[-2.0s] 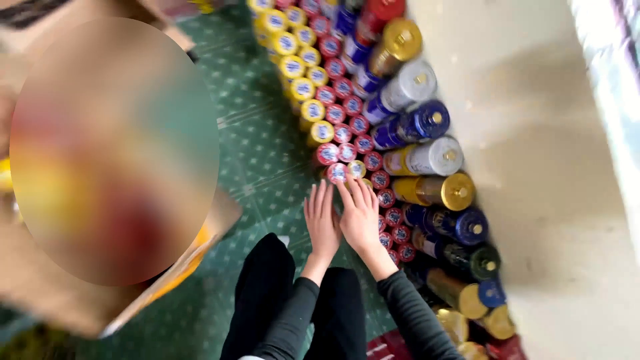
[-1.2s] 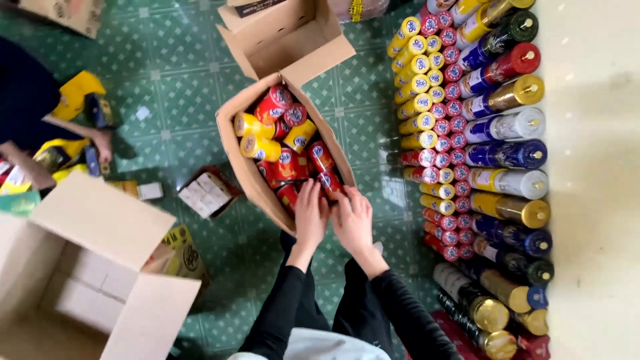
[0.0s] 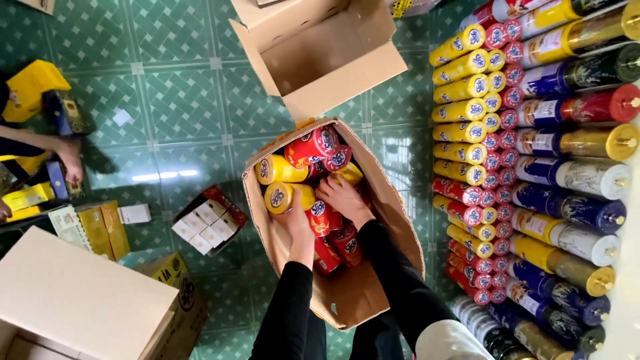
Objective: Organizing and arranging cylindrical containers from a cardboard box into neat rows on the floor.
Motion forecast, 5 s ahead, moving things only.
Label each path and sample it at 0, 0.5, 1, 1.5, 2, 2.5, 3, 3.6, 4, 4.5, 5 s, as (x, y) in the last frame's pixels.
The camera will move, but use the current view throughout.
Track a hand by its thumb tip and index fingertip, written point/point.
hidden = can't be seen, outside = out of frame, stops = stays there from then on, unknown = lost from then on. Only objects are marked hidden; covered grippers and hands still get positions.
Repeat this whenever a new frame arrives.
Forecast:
yellow Slide chip can: (288, 197) (297, 212) (422, 289) (508, 335) (473, 272) (441, 229) (445, 224) stops
yellow Slide chip can: (347, 176) (334, 203) (496, 344) outside (549, 325) (478, 250) (465, 238) stops
left hand: (304, 182)/(272, 200) (327, 223)/(289, 222) (479, 333)/(445, 297) outside/(553, 344) (495, 294)/(497, 271) (453, 242)/(450, 225) (463, 240)/(455, 222) (458, 241)/(453, 222) (452, 245)/(445, 227) (502, 289)/(508, 276) outside
right hand: (327, 195)/(318, 189) (340, 216)/(342, 199) outside outside (549, 331)/(592, 336) (474, 257)/(501, 249) (461, 244)/(483, 236) (464, 244)/(486, 237) (464, 250)/(488, 240) (514, 294)/(529, 281) outside/(543, 356)

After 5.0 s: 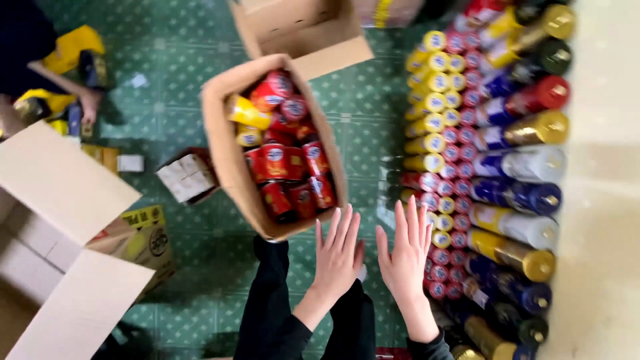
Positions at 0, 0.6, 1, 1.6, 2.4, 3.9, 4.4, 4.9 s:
red Slide chip can: (271, 90) (271, 90) (272, 90) (275, 102) (412, 259) (404, 236) stops
red Slide chip can: (292, 110) (292, 110) (293, 111) (298, 121) (418, 292) (422, 250) (418, 244) (418, 242)
left hand: (362, 239)/(358, 213) (250, 131)/(241, 105) (268, 104)/(253, 74) (273, 108)/(260, 76) (426, 280)/(427, 233) (410, 246)/(407, 230) (418, 245)/(409, 227) (416, 244)/(410, 226)
right hand: (376, 230)/(396, 203) (254, 135)/(266, 113) (271, 110)/(292, 90) (272, 111)/(292, 98) (411, 288)/(446, 275) (421, 254)/(439, 243) (415, 247)/(433, 237) (414, 244)/(434, 236)

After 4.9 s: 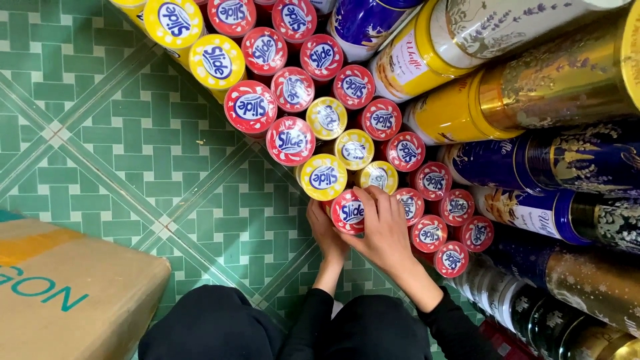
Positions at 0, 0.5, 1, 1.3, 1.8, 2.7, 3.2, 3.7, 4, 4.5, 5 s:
red Slide chip can: (328, 207) (329, 208) (323, 209) (320, 209) (314, 210) stops
left hand: (354, 212)/(317, 194) (347, 211)/(319, 196) (338, 265)/(297, 242) unknown
right hand: (341, 230)/(354, 188) (343, 231)/(351, 189) (351, 281)/(352, 232) unknown

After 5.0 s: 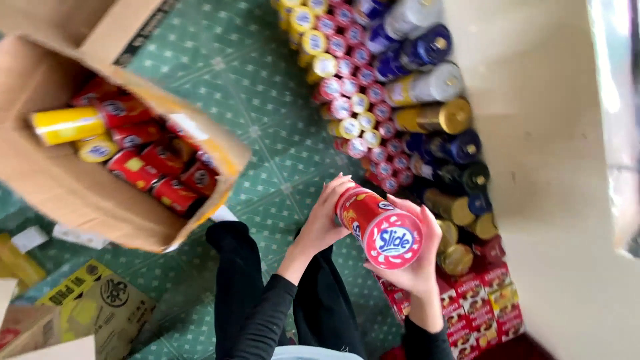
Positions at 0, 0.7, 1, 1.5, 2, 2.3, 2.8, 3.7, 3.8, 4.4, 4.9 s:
red Slide chip can: (353, 205) (376, 197) (359, 183) (350, 167) (351, 165) hidden hidden hidden hidden hidden hidden
red Slide chip can: (388, 236) (402, 204) (377, 184) (362, 169) stops
red Slide chip can: (175, 195) (175, 195) (175, 195) (175, 195) (175, 195) (175, 195) (175, 195) (175, 195) (160, 190) (177, 192) (158, 182)
red Slide chip can: (200, 180) (200, 180) (200, 180) (200, 180) (200, 180) (200, 180) (200, 180) (200, 180) (200, 180) (194, 180) (181, 167)
left hand: (357, 222)/(355, 187) (378, 208)/(380, 182) (358, 194)/(361, 173) (354, 171)/(350, 157) (357, 166)/(347, 158) (348, 172)/(341, 164) (336, 192)/(338, 183) (171, 187)/(166, 181) (170, 184)/(161, 181) (177, 177)/(162, 197) (160, 172)/(141, 180)
right hand: (361, 259)/(419, 204) (393, 214)/(417, 187) (374, 194)/(384, 169) (362, 180)/(367, 157) (362, 174)/(368, 155) (358, 178)/(370, 157) (342, 201)/(349, 173) (175, 173)/(176, 157) (183, 172)/(187, 155) (186, 179)/(184, 173) (181, 179)/(168, 162)

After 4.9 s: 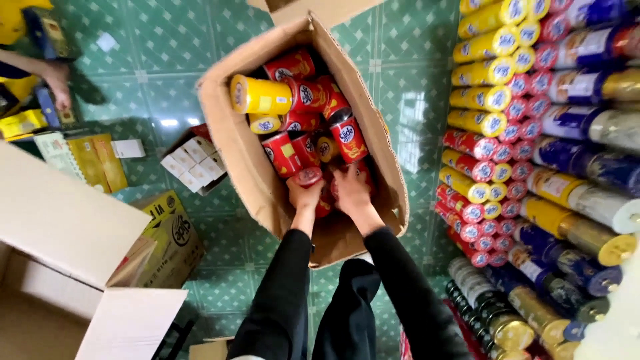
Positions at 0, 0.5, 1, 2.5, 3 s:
red Slide chip can: (308, 183) (359, 245) (476, 332) (432, 235) (436, 229)
red Slide chip can: (345, 187) (423, 298) outside (489, 284) (479, 271)
left hand: (324, 181)/(297, 176) (387, 296)/(356, 254) outside (442, 254)/(450, 238) (445, 246)/(448, 230)
right hand: (341, 199)/(337, 177) (406, 305)/(430, 269) outside (477, 284)/(503, 283) (470, 269)/(492, 271)

